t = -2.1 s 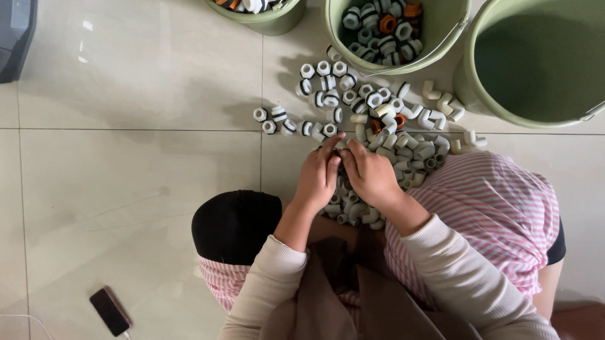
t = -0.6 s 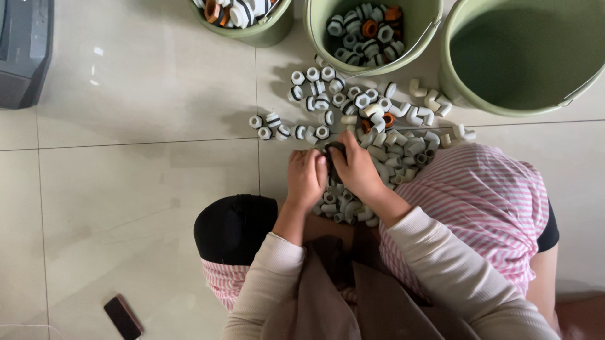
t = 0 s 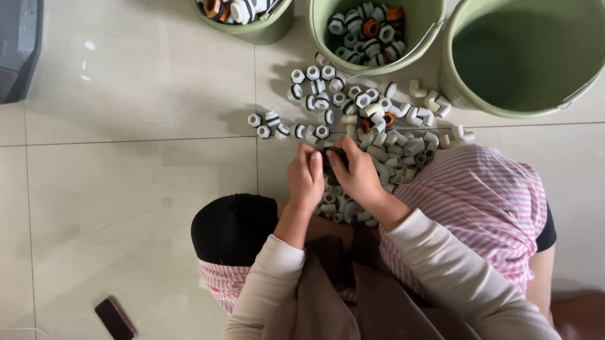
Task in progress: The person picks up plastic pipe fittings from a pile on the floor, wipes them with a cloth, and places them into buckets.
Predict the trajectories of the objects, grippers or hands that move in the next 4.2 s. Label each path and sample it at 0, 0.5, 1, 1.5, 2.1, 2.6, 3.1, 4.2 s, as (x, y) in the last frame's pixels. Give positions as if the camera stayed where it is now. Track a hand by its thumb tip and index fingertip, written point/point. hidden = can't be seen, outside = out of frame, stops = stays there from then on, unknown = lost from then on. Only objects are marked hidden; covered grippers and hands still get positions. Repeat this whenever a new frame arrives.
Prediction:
orange pipe fitting with black rings: hidden (317, 153) (322, 154) (326, 162) (323, 153) (332, 154) (327, 148) (334, 156)
dark brown cloth: (333, 161) (339, 158) (352, 166) (343, 158) (349, 154) (349, 151) (341, 154) (357, 152)
left hand: (312, 150)/(315, 158) (314, 159)/(324, 152) (317, 161)/(328, 144) (315, 156)/(325, 154) (310, 144)/(324, 140) (331, 151)/(339, 137) (326, 150)/(332, 134) (343, 163)/(329, 141)
right hand: (332, 151)/(332, 153) (331, 156)/(339, 145) (359, 127)/(354, 132) (336, 150)/(337, 149) (363, 134)/(349, 132) (346, 141)/(340, 137) (338, 147)/(336, 143) (351, 145)/(351, 131)

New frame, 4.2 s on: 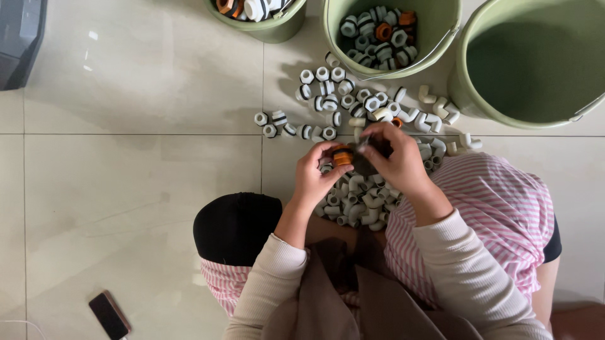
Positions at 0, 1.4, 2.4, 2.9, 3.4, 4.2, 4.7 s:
left hand: (352, 166)/(338, 143) (358, 171)/(351, 156) (349, 158)/(344, 147) (347, 156)/(336, 139) (351, 159)/(345, 142) (352, 161)/(339, 147) (351, 164)/(339, 152)
right hand: (361, 148)/(362, 134) (348, 157)/(345, 150) (345, 153)/(340, 147) (361, 140)/(352, 135) (354, 147)/(353, 144) (355, 141)/(353, 139) (356, 145)/(353, 144)

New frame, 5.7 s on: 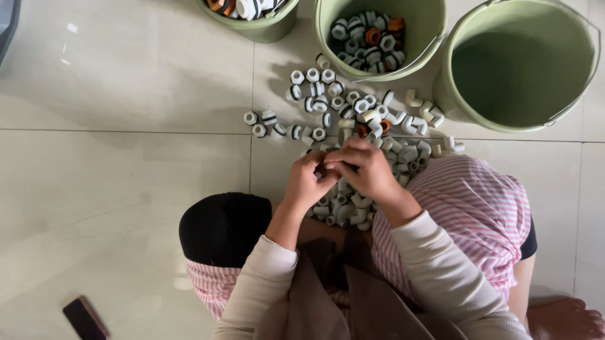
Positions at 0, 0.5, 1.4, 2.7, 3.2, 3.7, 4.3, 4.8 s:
orange pipe fitting with black rings: (331, 162) (332, 165) (331, 163) hidden (325, 150) (330, 156) (331, 152) (325, 158)
dark brown cloth: (340, 167) (353, 160) (355, 158) (337, 156) (346, 154) (343, 150) (355, 153) (350, 167)
left hand: (339, 168)/(332, 166) (342, 169)/(329, 165) (341, 167)/(336, 146) (333, 160)/(332, 142) (334, 162)/(325, 135) (334, 160)/(334, 130) (332, 158)/(330, 135) (312, 148)/(329, 144)
right hand: (328, 163)/(327, 160) (339, 153)/(336, 148) (340, 151)/(338, 149) (326, 152)/(336, 143) (339, 151)/(338, 142) (341, 147)/(346, 142) (367, 144)/(363, 136) (338, 159)/(329, 155)

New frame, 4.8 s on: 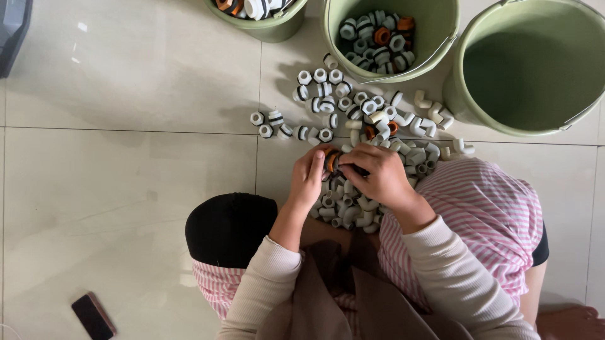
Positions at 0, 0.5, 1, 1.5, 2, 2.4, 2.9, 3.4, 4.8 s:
orange pipe fitting with black rings: (332, 161) (331, 157) (328, 153) (339, 152) (330, 146) (336, 151) (327, 148) (333, 144) (329, 149)
dark brown cloth: (357, 170) (353, 171) (354, 168) (354, 166) (356, 159) (354, 167) (355, 162) (341, 172) (355, 155)
left hand: (319, 150)/(336, 146) (316, 147)/(330, 143) (314, 147)/(332, 147) (329, 156)/(344, 147) (319, 152)/(326, 135) (337, 163)/(330, 134) (327, 155)/(324, 143) (319, 154)/(332, 133) (339, 162)/(324, 142)
right hand: (345, 162)/(336, 157) (343, 159)/(339, 156) (342, 152)/(333, 144) (348, 152)/(349, 149) (341, 155)/(344, 149) (351, 147)/(351, 147) (340, 156)/(342, 152) (342, 153)/(345, 150) (349, 152)/(349, 139)

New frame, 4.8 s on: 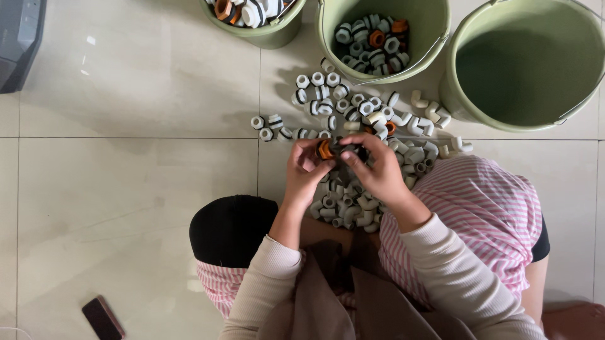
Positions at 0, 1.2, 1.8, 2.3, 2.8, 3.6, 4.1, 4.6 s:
dark brown cloth: (351, 154) (352, 171) (353, 164) (353, 167) (354, 167) (355, 167) (356, 172) (357, 157)
left hand: (336, 161)/(321, 143) (342, 171)/(322, 136) (330, 155)/(331, 148) (340, 168)/(332, 137) (326, 154)/(329, 146) (327, 152)/(329, 148) (338, 164)/(331, 146) (330, 155)/(319, 132)
right hand: (345, 151)/(344, 139) (345, 155)/(335, 154) (345, 158)/(341, 152) (348, 154)/(344, 143) (349, 154)/(347, 148) (347, 154)/(346, 150) (353, 146)/(351, 149) (345, 152)/(348, 143)

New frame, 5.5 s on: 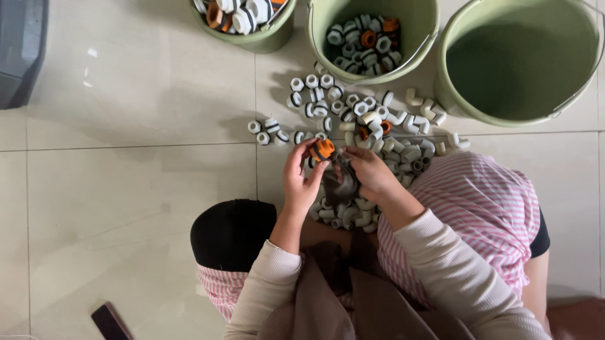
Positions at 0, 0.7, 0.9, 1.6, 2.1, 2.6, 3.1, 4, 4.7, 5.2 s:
orange pipe fitting with black rings: (322, 150) (352, 47) (355, 58) stops
dark brown cloth: (340, 181) (413, 138) (426, 130) (398, 125) (386, 144) (354, 164) (345, 170) (356, 163) (354, 165) (351, 163)
white pipe fitting with black rings: hidden hidden hidden (355, 126) (340, 159) (337, 159) (327, 164) stops
left hand: (327, 160)/(315, 140) (358, 110)/(354, 79) (357, 122)/(365, 108) (358, 132)/(356, 111) (347, 166)/(341, 147) (343, 164)/(341, 146) (312, 143)/(336, 143) (331, 170)/(335, 148) (337, 174)/(328, 148) (338, 176)/(329, 148)
right hand: (342, 157)/(333, 150) (463, 117)/(453, 115) (460, 116)/(450, 114) (419, 102)/(416, 111) (349, 157)/(347, 151) (345, 156)/(348, 153) (336, 169)/(333, 162) (337, 164)/(347, 146) (339, 166)/(344, 156) (336, 171)/(340, 153)

